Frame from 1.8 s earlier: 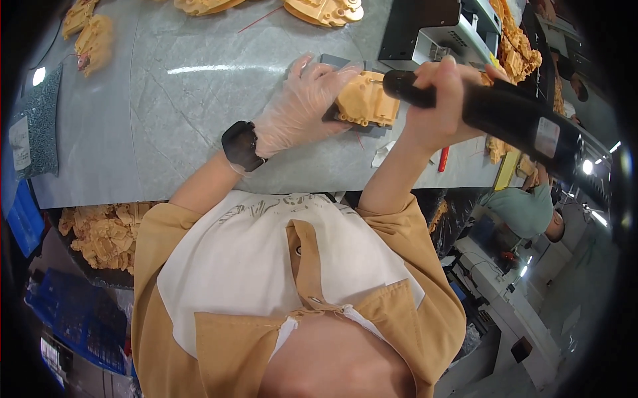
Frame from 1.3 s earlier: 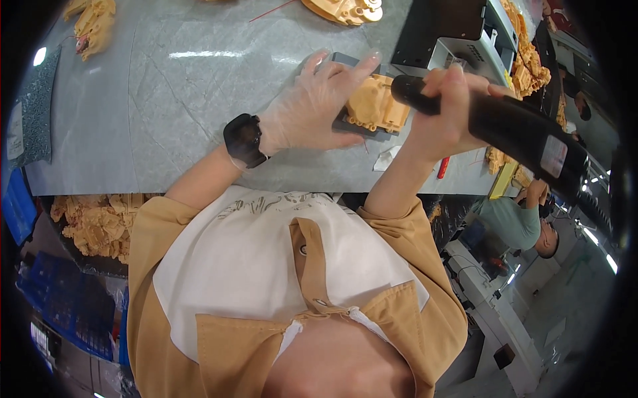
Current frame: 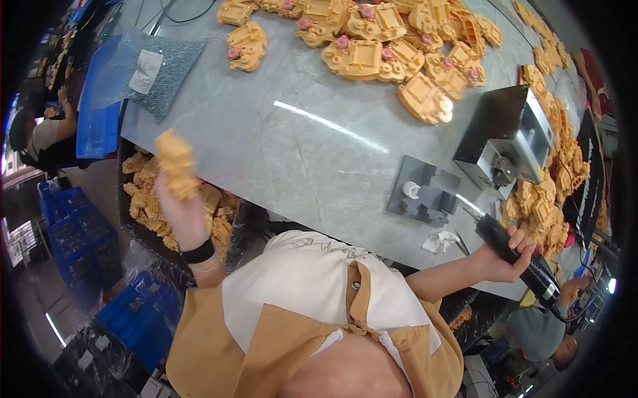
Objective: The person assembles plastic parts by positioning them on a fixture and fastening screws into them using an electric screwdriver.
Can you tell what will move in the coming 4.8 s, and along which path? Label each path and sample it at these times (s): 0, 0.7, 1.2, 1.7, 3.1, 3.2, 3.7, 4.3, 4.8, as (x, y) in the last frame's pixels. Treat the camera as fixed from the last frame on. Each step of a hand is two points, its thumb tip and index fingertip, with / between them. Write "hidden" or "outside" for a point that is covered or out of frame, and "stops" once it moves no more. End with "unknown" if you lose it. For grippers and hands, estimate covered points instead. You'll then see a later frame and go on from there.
black electric screwdriver: (516, 257) (504, 270) (487, 246) hidden (491, 256) (490, 255) (497, 261) (549, 205) (550, 235)
orange plastic housing: (246, 47) (225, 21) (427, 175) (412, 189) (407, 196) (419, 178) (432, 181) (428, 178) (426, 176)
left hand: (161, 176)/(170, 158) (229, 45)/(215, 31) (413, 177)/(425, 152) (407, 176)/(420, 160) (387, 202)/(434, 175) (393, 196)/(435, 171) (414, 208)/(459, 165) (405, 205)/(434, 152) (403, 193)/(433, 156)
right hand: (533, 251)/(541, 245) (508, 249)/(522, 253) (484, 222)/(496, 224) unknown

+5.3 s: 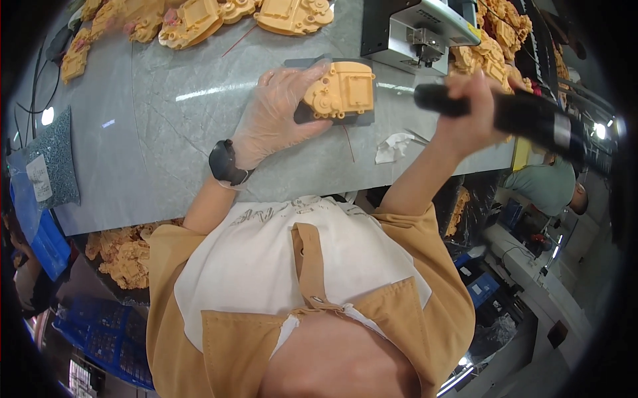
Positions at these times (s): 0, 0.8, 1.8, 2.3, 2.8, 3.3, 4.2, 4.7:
black electric screwdriver: (503, 112) (471, 123) (465, 127) (462, 118) (505, 86) (447, 143) (436, 137) (505, 65)
right hand: (478, 73)/(509, 73) (423, 87)/(470, 79) (405, 88)/(455, 78) (417, 90)/(462, 72) (469, 51)/(500, 48) (395, 105)/(453, 86) (349, 102)/(395, 80) (478, 26)/(504, 34)

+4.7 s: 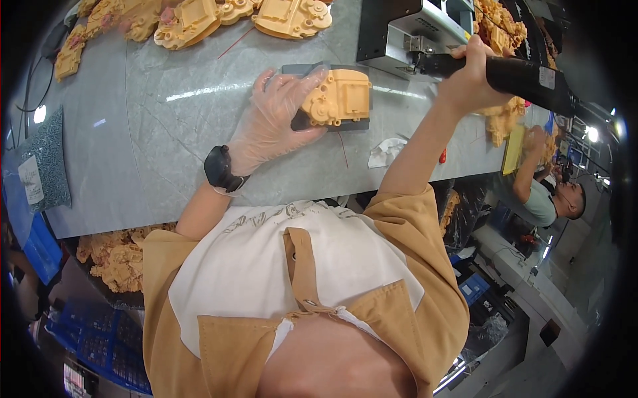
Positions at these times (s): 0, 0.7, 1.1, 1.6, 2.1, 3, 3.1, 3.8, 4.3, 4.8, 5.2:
black electric screwdriver: (500, 76) (458, 80) (440, 44) (447, 53) (498, 176) (481, 178) (482, 174) (518, 121) (502, 125) (470, 139) (462, 128)
orange plastic housing: (335, 98) (336, 99) (334, 98) (338, 98) (227, 130) hidden hidden hidden hidden hidden hidden
orange plastic housing: (187, 24) (187, 24) (187, 24) (187, 24) (187, 24) (331, 96) (349, 91) (338, 101) (335, 95) stops
left hand: (316, 131)/(324, 74) (320, 130)/(321, 72) (320, 129)/(321, 71) (325, 126)/(326, 70) (207, 143)/(205, 91) (314, 87)/(332, 49) (334, 99)/(352, 70) (325, 121)/(355, 80) (318, 126)/(327, 68) stops
right hand: (477, 38)/(501, 46) (390, 40)/(443, 28) (361, 22)/(408, 13) (389, 23)/(425, 16) (513, 169)/(525, 155) (487, 163)/(497, 155) (488, 158)/(499, 148) (511, 88)/(535, 95) (476, 88)/(506, 85) (428, 105)/(470, 92) (397, 92)/(445, 82)

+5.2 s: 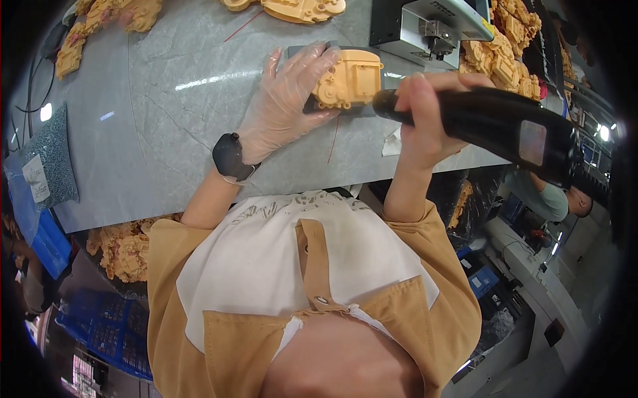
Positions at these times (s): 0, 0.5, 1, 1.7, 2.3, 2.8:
black electric screwdriver: (483, 119) (482, 128) (512, 55) (519, 56) (468, 156) (447, 129)
right hand: (415, 78)/(465, 69) (426, 86)/(478, 71) (478, 29)/(505, 32) (490, 23)/(509, 33) (413, 108)/(480, 94) (356, 87)/(410, 70)

